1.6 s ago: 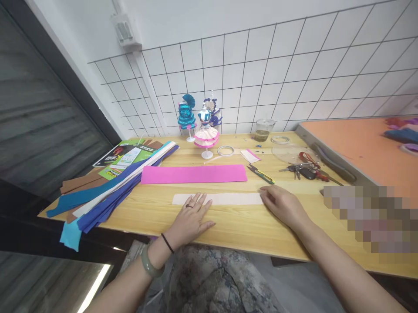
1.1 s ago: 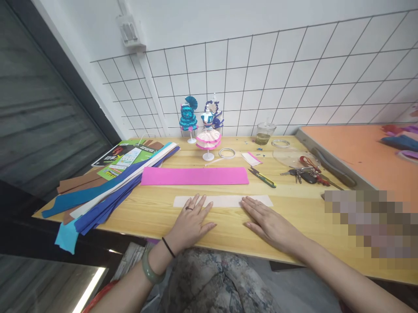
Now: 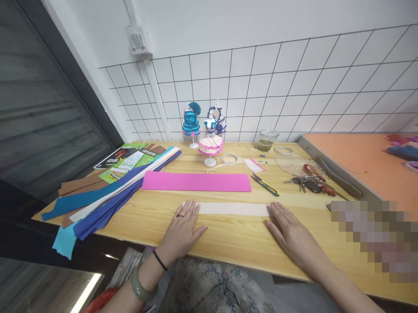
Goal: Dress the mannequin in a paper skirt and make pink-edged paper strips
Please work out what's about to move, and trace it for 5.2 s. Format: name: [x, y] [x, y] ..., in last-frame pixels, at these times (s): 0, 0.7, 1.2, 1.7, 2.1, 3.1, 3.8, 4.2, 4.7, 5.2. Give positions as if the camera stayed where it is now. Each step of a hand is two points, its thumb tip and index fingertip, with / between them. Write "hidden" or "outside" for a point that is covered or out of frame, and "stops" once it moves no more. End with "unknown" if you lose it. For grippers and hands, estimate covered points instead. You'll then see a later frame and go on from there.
bright pink crepe paper sheet: [197, 182] [197, 182] [193, 182] [193, 182] [195, 183] [197, 188] [202, 186] [201, 185] [205, 178] [200, 177]
left hand: [205, 229]/[201, 206] [205, 229]/[201, 205] [201, 225]/[196, 206] [199, 223]/[195, 209] [198, 222]/[194, 207] [177, 192]/[180, 184] [184, 182]/[185, 180] [178, 176]/[179, 178] [181, 164]/[181, 165] [200, 181]/[199, 177]
right hand: [266, 224]/[269, 207] [260, 204]/[255, 195] [231, 180]/[228, 176] [229, 184]/[226, 186] [233, 193]/[229, 192] [233, 197]/[228, 193] [244, 181]/[240, 176] [244, 181]/[239, 176] [254, 173]/[248, 165] [241, 191]/[236, 184]

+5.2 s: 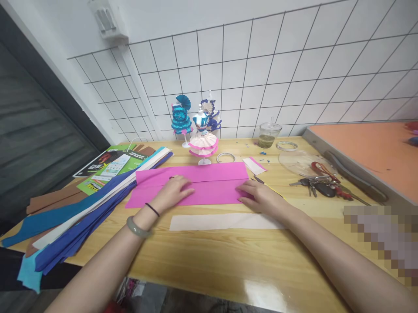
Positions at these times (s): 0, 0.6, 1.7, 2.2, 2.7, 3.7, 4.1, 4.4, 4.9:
long pale cream paper strip: [229, 222] [229, 222] [229, 222] [229, 222] [229, 222] [229, 222] [228, 222] [242, 233] [249, 250]
left hand: [193, 189]/[192, 182] [196, 203]/[193, 206] [195, 210]/[188, 214] stops
right hand: [241, 198]/[235, 190] [244, 200]/[252, 206] [246, 204]/[260, 210] [247, 205]/[261, 210] [250, 204]/[262, 211] [250, 204]/[258, 209] [235, 227]/[238, 232] [253, 244]/[250, 246] [263, 263]/[251, 248]

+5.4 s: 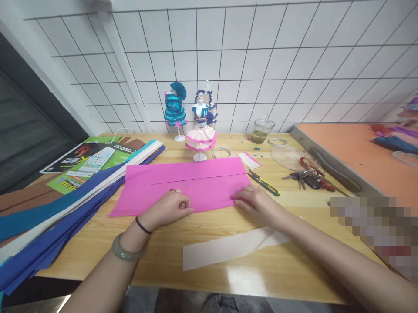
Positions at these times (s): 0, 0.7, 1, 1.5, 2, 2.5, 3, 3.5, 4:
right hand: [236, 201]/[232, 201] [253, 200]/[247, 200] [257, 201]/[252, 200] [259, 201]/[253, 198] [255, 209]/[243, 206] [248, 215]/[241, 212] [263, 200]/[255, 196] [258, 198]/[254, 194] [258, 200]/[253, 194]

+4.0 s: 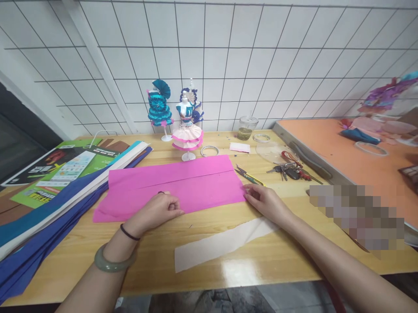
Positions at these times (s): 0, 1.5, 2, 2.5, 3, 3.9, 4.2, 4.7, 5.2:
bright pink crepe paper sheet: [173, 186] [174, 187] [177, 187] [179, 187] [179, 187] [179, 192] stops
left hand: [185, 210]/[175, 214] [184, 213]/[178, 212] [171, 216]/[169, 207] [239, 231]/[228, 202] unknown
right hand: [246, 195]/[241, 189] [241, 207]/[227, 200] [241, 207]/[227, 201] [239, 208]/[229, 202] [241, 207]/[227, 200] [205, 233]/[198, 213] [205, 234]/[199, 213] [206, 235]/[200, 215] [206, 236]/[199, 217]

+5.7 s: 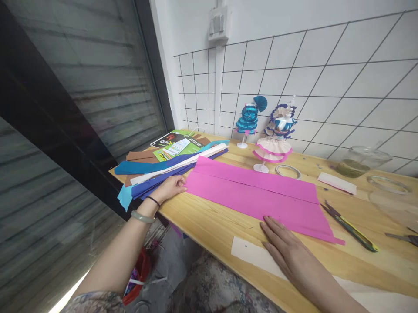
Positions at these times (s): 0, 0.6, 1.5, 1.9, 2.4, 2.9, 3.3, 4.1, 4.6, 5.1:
bright pink crepe paper sheet: [251, 192] [254, 196] [263, 200] [263, 200] [266, 194] stops
left hand: [188, 188]/[184, 186] [187, 190]/[185, 190] [215, 194]/[195, 192] [219, 203]/[198, 186] [218, 202]/[194, 181] [216, 196]/[203, 179] [261, 241]/[249, 210] [198, 196]/[187, 182] [251, 231]/[250, 214] [248, 230]/[248, 212]
right hand: [264, 245]/[259, 225] [266, 245]/[260, 224] [267, 244]/[261, 225] [266, 243]/[262, 222] [267, 243]/[260, 223] [268, 243]/[259, 224] [267, 243]/[259, 226] [266, 243]/[258, 226] [268, 242]/[258, 225] [280, 246]/[275, 223]

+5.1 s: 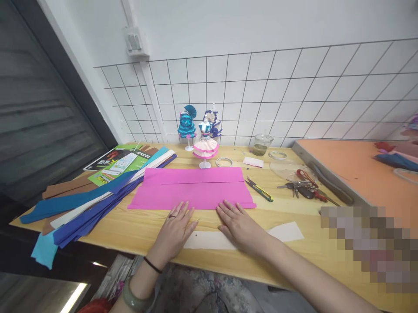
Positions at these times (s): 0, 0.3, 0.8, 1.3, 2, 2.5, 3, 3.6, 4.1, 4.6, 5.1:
left hand: [196, 224]/[196, 208] [196, 224]/[195, 208] [196, 224]/[195, 208] [196, 225]/[195, 208] [196, 225]/[195, 209] [195, 224]/[194, 207] [208, 269]/[210, 234] [206, 278]/[208, 230] [185, 230]/[181, 207] [152, 222]/[147, 206] [146, 200]/[143, 187]
right hand: [220, 226]/[216, 208] [244, 223]/[240, 206] [255, 218]/[254, 207] [223, 230]/[222, 212] [253, 223]/[249, 211] [265, 258]/[255, 241] [273, 261]/[261, 240] [274, 235]/[261, 220] [238, 230]/[232, 210] [240, 230]/[234, 212] [240, 201]/[232, 192]

